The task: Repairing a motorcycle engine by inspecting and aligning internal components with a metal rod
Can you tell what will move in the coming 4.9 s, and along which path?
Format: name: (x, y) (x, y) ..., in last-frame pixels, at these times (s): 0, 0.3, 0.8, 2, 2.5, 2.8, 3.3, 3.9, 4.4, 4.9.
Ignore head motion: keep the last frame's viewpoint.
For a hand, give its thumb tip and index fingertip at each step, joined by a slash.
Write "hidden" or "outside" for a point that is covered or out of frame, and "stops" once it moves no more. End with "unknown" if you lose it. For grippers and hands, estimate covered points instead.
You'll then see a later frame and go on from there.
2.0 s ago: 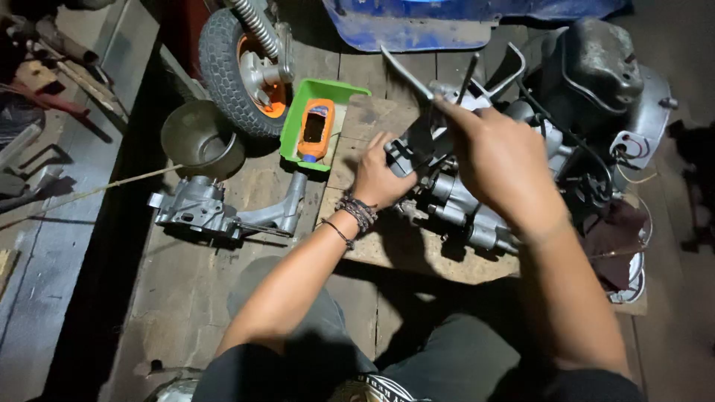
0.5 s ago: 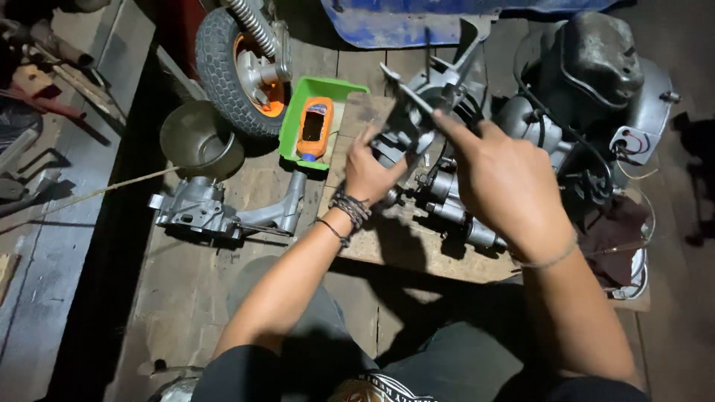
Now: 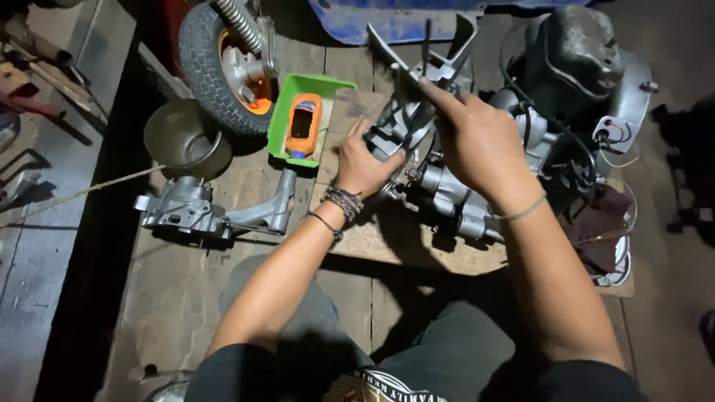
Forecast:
wire brush: (404, 69) (404, 60) (427, 86) (448, 105) (403, 71) (407, 77) (415, 77) (412, 67) (479, 104) (435, 100)
right hand: (453, 124)/(423, 79) (446, 122)/(422, 69) (470, 144)/(446, 105) (534, 163)/(475, 115) (456, 131)/(422, 84) (469, 137)/(428, 87) (477, 148)/(437, 86) (453, 119)/(431, 81) (547, 171)/(507, 120) (504, 174)/(463, 110)

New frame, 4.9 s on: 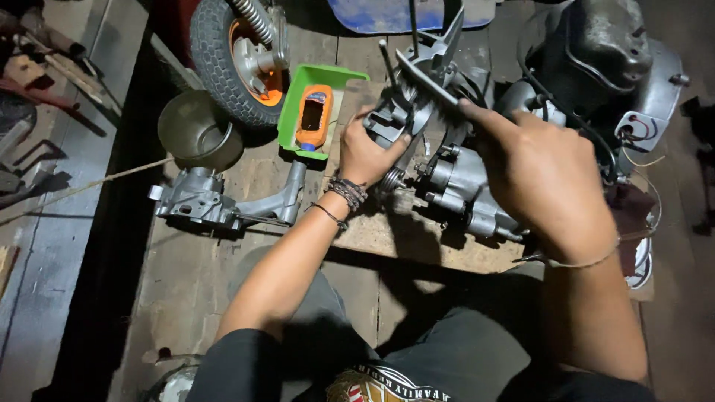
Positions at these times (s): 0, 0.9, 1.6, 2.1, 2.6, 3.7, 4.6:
wire brush: (439, 92) (430, 45) (427, 43) (428, 53) (436, 63) (402, 94) (385, 87)
left hand: (405, 135)/(388, 115) (418, 143)/(391, 109) (415, 143)/(390, 114) (415, 140)/(386, 110) (412, 139)/(383, 112) (394, 136)/(374, 123) (399, 140)/(380, 123)
right hand: (511, 169)/(468, 102) (464, 116)/(449, 57) (473, 116)/(447, 59) (484, 115)/(448, 67) (480, 121)/(457, 76) (463, 124)/(435, 92) (435, 124)/(414, 95)

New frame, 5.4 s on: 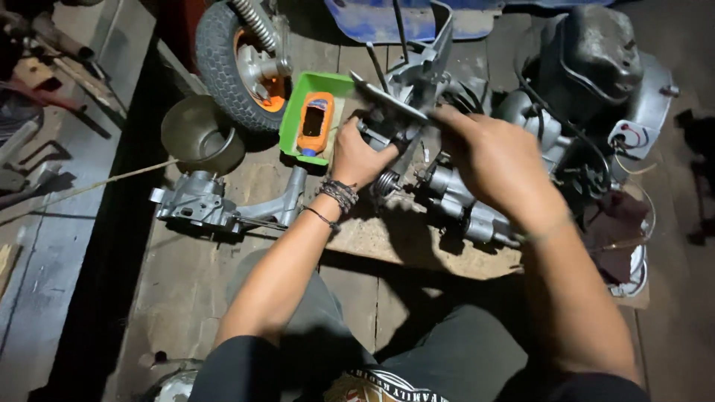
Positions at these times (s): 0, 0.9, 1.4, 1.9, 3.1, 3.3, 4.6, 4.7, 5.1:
wire brush: (404, 107) (387, 92) (410, 112) (396, 98) (471, 123) (522, 111) (409, 107) (430, 116) (433, 118)
silver crankcase half with long studs: (409, 92) (415, 97) (416, 97) (410, 93) (408, 91) (402, 90) (429, 107) (426, 108) (432, 114)
left hand: (396, 145)/(374, 129) (395, 150)/(385, 129) (402, 151)/(382, 129) (398, 144)/(383, 125) (402, 141)/(382, 119) (397, 136)/(372, 114) (405, 155)/(386, 137) (401, 155)/(386, 143) (402, 156)/(385, 159)
right hand: (451, 148)/(436, 117) (431, 128)/(417, 102) (457, 148)/(441, 120) (447, 133)/(426, 99) (544, 175)/(513, 127) (567, 152)/(558, 120) (443, 127)/(449, 108) (465, 138)/(473, 119) (467, 139)/(476, 122)

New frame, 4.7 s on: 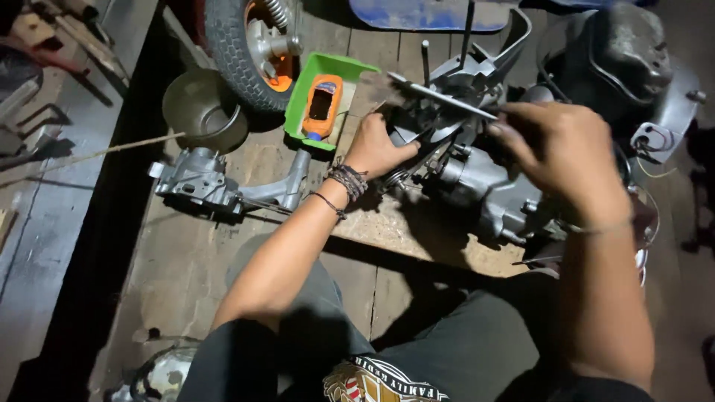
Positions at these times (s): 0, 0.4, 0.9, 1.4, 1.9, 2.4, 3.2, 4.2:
wire brush: (458, 104) (461, 106) (433, 98) (468, 110) (436, 102) (444, 114) (449, 109) (469, 121)
silver crankcase half with long studs: (449, 96) (455, 102) (461, 100) (456, 98) (472, 103) (468, 105) (455, 101) (454, 97)
left hand: (419, 143)/(403, 131) (420, 144)/(402, 147) (413, 143)/(395, 136) (413, 142)/(402, 135) (417, 150)/(401, 140) (417, 155)/(406, 157) (414, 146)/(403, 132) (412, 142)/(407, 135)
right hand: (493, 129)/(503, 110) (496, 131)/(505, 113) (467, 121)/(475, 104) (498, 134)/(512, 118) (470, 129)/(475, 116) (482, 141)/(489, 126) (490, 135)/(495, 123) (499, 149)/(515, 131)

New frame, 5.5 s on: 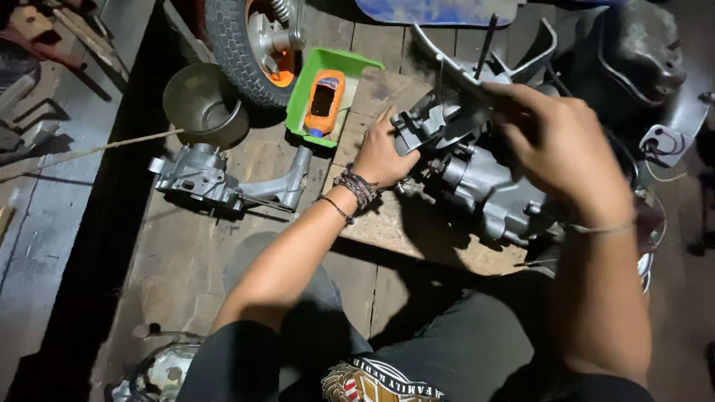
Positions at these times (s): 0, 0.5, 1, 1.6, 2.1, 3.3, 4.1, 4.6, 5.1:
wire brush: (460, 71) (438, 71) (524, 88) (438, 76) (448, 69) (460, 77) (450, 63) (458, 69) (527, 88)
silver crankcase half with long studs: (460, 96) (443, 91) (438, 88) (446, 86) (433, 90) (437, 90) (448, 94) (454, 95) (433, 95)
left hand: (417, 148)/(409, 116) (404, 139)/(397, 127) (402, 134)/(399, 112) (408, 137)/(395, 127) (397, 131)/(389, 118) (400, 135)/(397, 112) (407, 138)/(405, 107) (416, 143)/(401, 109) (401, 135)/(396, 113)
right hand: (509, 132)/(486, 84) (485, 126)/(463, 83) (588, 159)/(560, 104) (481, 119)/(464, 89) (488, 130)/(472, 84) (516, 135)/(488, 90) (494, 104)/(483, 78) (499, 115)/(484, 81) (577, 143)/(561, 104)

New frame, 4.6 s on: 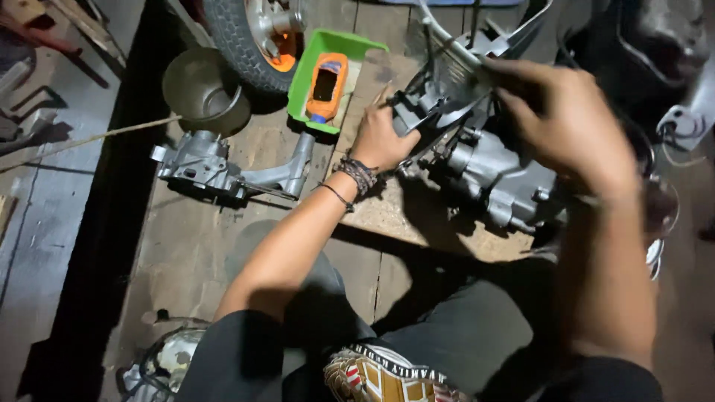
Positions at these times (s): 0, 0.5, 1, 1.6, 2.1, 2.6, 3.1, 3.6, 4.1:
wire brush: (460, 49) (532, 69) (463, 74) (467, 69) (446, 54) (523, 71) (497, 94) (484, 118) (477, 132)
silver crankcase half with long studs: (456, 78) (434, 79) (437, 82) (443, 82) (423, 72) (402, 71) (383, 82) (381, 84) (389, 93)
left hand: (416, 129)/(400, 94) (401, 121)/(396, 98) (401, 123)/(392, 104) (405, 124)/(402, 107) (397, 118)/(385, 101) (379, 108)/(365, 98) (365, 125)/(353, 108) (360, 137)/(353, 115) (368, 135)/(362, 120)
right hand: (502, 99)/(487, 62) (584, 127)/(569, 86) (519, 127)/(496, 89) (531, 143)/(494, 87) (501, 117)/(468, 71) (567, 138)/(554, 91) (526, 146)/(522, 103) (495, 146)/(491, 138) (491, 164)/(500, 164)

